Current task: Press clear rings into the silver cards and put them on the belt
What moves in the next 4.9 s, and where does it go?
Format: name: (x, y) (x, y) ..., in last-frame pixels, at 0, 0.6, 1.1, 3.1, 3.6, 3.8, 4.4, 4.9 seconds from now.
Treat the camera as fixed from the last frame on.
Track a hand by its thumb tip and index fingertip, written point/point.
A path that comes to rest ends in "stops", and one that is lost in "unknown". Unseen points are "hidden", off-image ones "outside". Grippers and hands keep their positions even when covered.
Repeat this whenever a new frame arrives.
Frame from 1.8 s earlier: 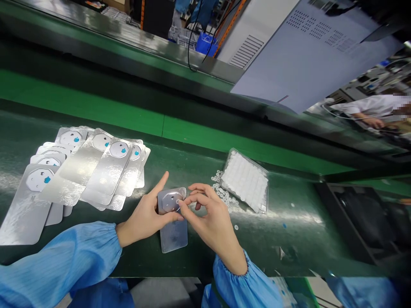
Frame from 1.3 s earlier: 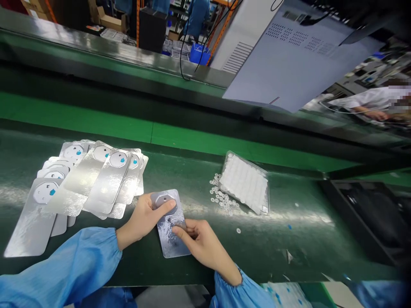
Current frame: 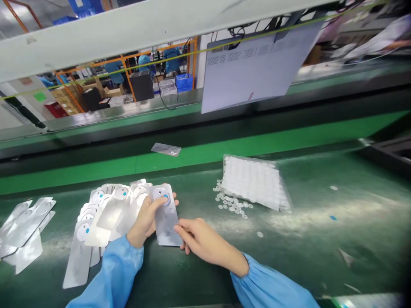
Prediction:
silver card: (166, 215) (180, 233) (175, 234) (186, 228) (186, 234) (185, 233) stops
left hand: (170, 197)/(167, 191) (181, 210)/(186, 203) (179, 210)/(187, 204) (180, 208)/(165, 190) (202, 237)/(203, 231) (201, 236)/(205, 233) (199, 234)/(178, 199) (198, 236)/(175, 199)
right hand: (173, 228)/(183, 244) (192, 217)/(183, 214) (191, 220)/(186, 220) (257, 283)/(247, 286) (204, 229)/(205, 243) (203, 231)/(206, 246) (200, 228)/(200, 237) (197, 228)/(201, 239)

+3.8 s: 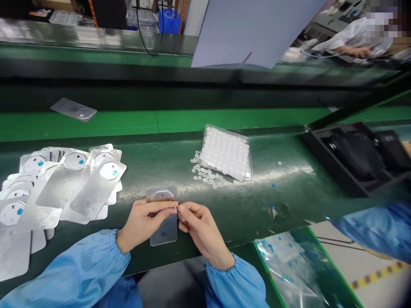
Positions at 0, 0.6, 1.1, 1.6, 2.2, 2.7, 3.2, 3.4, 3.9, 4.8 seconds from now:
silver card: (162, 216) (162, 217) (165, 218) (147, 218) (142, 105) (100, 101) stops
pile of clear rings: (204, 173) (204, 173) (204, 173) (204, 173) (204, 173) (204, 173) (204, 173) (207, 166) (202, 168) (204, 164)
clear plastic tray of rings: (226, 153) (226, 153) (226, 153) (226, 153) (226, 153) (226, 153) (226, 153) (226, 153) (242, 140) (248, 152)
small clear ring: (177, 208) (171, 201) (170, 201) hidden hidden hidden hidden hidden hidden hidden
left hand: (175, 209)/(179, 206) (173, 207)/(151, 170) (172, 209)/(147, 170) (168, 199)/(161, 203) (155, 179)/(147, 189) unknown
right hand: (179, 206)/(179, 218) (175, 202)/(174, 210) (172, 202)/(175, 211) (182, 200)/(171, 209) (159, 108)/(162, 125) (286, 182)/(283, 174) (324, 211)/(306, 212) (357, 219)/(332, 224) (279, 174)/(286, 164) (245, 181)/(240, 168)

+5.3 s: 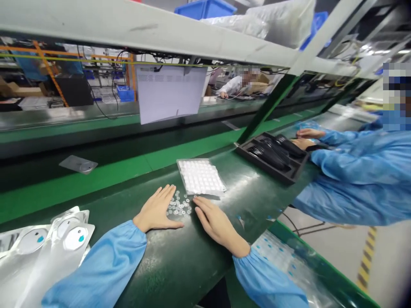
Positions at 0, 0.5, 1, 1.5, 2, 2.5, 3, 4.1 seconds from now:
silver card: (63, 259) (63, 259) (63, 259) (63, 259) (72, 263) (115, 258) (120, 254) (120, 258)
left hand: (185, 229)/(176, 188) (187, 225)/(179, 189) (189, 223)/(174, 189) (128, 219)/(121, 192) (85, 231)/(86, 222) (122, 234)/(123, 227) (125, 231)/(127, 234) (119, 232)/(128, 238)
right hand: (196, 209)/(189, 200) (186, 209)/(180, 199) (191, 215)/(185, 203) (178, 216)/(181, 196) (142, 238)/(137, 232) (117, 257)/(137, 268) (132, 236)/(123, 233) (132, 233)/(129, 235)

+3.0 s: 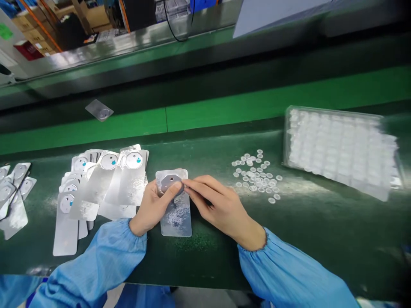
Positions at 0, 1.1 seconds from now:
right hand: (190, 192)/(179, 184) (190, 188)/(186, 189)

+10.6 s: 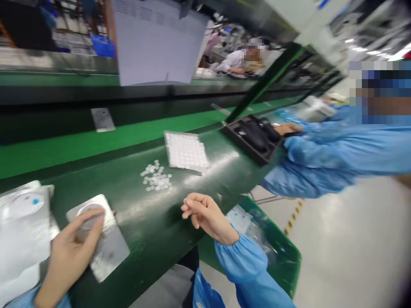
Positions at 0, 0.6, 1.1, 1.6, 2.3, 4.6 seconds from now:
small clear ring: (186, 201) (115, 226) (109, 224) (113, 222) (113, 224) hidden
right hand: (187, 200)/(185, 204) (116, 224)/(119, 231) (202, 215)/(199, 209) (231, 217)/(225, 214) (105, 231)/(116, 232) (254, 217)/(252, 216)

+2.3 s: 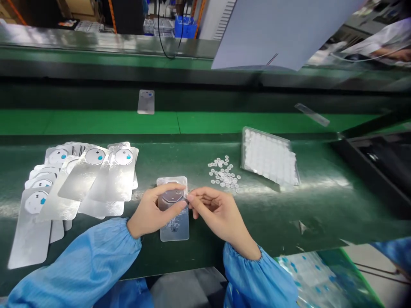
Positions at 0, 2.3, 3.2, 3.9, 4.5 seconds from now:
silver card: (121, 174) (121, 174) (169, 205) (150, 218) (145, 214)
right hand: (185, 199)/(186, 203) (357, 275)/(349, 271) (194, 213)/(188, 210) (295, 230)/(297, 223) (308, 245)/(307, 236)

